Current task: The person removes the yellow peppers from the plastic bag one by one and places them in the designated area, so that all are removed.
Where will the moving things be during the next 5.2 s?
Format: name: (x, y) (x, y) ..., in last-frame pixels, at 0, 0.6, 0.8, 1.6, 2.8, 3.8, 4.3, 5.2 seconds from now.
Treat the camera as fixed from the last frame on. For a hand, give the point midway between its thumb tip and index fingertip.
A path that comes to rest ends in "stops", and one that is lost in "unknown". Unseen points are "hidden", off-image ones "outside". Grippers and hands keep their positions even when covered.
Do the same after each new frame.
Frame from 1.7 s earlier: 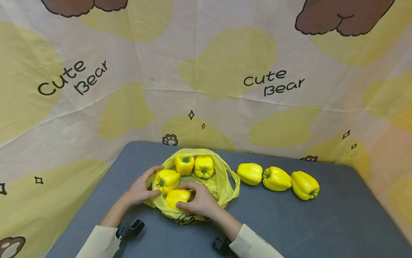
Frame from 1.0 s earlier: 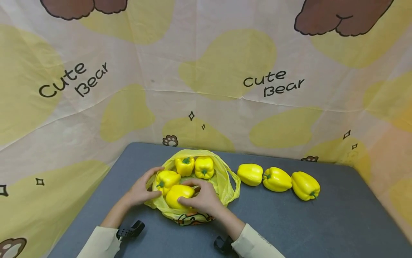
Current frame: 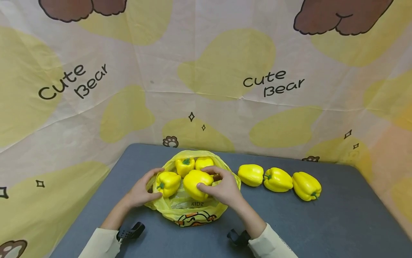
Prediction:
yellow bell pepper: (198, 185) (216, 183) (223, 185) (246, 187) (249, 194) stops
right hand: (197, 179) (215, 178) (221, 179) (246, 182) (248, 188) (249, 185) (238, 175) (190, 177)

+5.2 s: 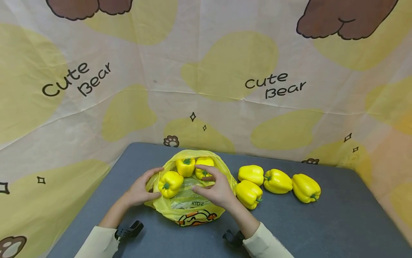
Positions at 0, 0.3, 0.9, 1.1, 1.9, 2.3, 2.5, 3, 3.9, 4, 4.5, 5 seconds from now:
yellow bell pepper: (171, 184) (171, 184) (171, 184) (171, 184) (171, 184) (171, 184) (171, 184) (173, 183) (195, 181) (199, 180) (224, 180) (255, 182)
right hand: (191, 177) (176, 181) (168, 182) (168, 182) (166, 181) (167, 181) (167, 181) (171, 180) (194, 177) (199, 177) (224, 178) (256, 180)

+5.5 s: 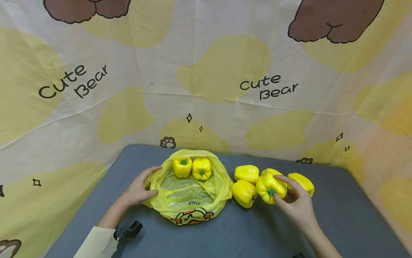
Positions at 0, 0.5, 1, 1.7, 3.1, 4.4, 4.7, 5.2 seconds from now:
yellow bell pepper: (271, 188) (274, 196) (272, 199) (270, 202) stops
left hand: (156, 180) (157, 179) (156, 178) (156, 178) (155, 173) (158, 171) stops
right hand: (272, 187) (274, 195) (273, 200) (270, 204) (238, 171) (192, 166) stops

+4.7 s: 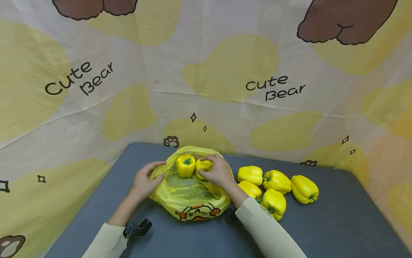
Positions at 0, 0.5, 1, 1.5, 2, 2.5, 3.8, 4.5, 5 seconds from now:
yellow bell pepper: (204, 168) (203, 168) (203, 168) (204, 169) (208, 169) (214, 169) (276, 178) (303, 197) (302, 205)
right hand: (196, 166) (196, 167) (196, 167) (197, 166) (201, 166) (207, 166) (275, 175) (301, 193) (299, 201)

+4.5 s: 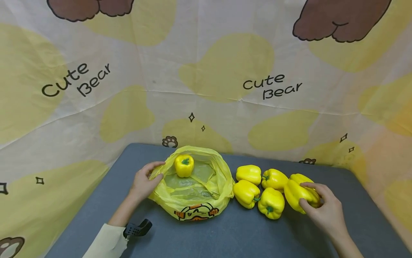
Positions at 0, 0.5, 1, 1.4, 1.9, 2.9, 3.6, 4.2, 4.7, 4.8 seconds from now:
yellow bell pepper: (301, 196) (300, 203) (297, 206) stops
right hand: (299, 192) (297, 199) (293, 203) (292, 204) (289, 190) (237, 163) (196, 158) (181, 162) stops

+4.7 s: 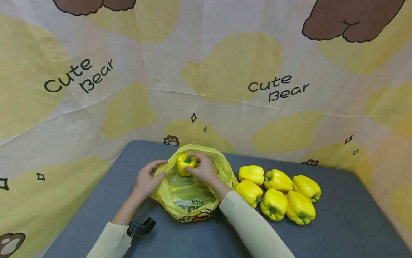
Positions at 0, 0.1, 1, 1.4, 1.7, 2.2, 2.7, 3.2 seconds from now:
yellow bell pepper: (186, 164) (186, 164) (186, 164) (187, 164) (189, 164) (197, 167) (215, 179) (238, 198)
right hand: (183, 162) (182, 162) (182, 164) (183, 164) (185, 164) (194, 167) (213, 181) (236, 202)

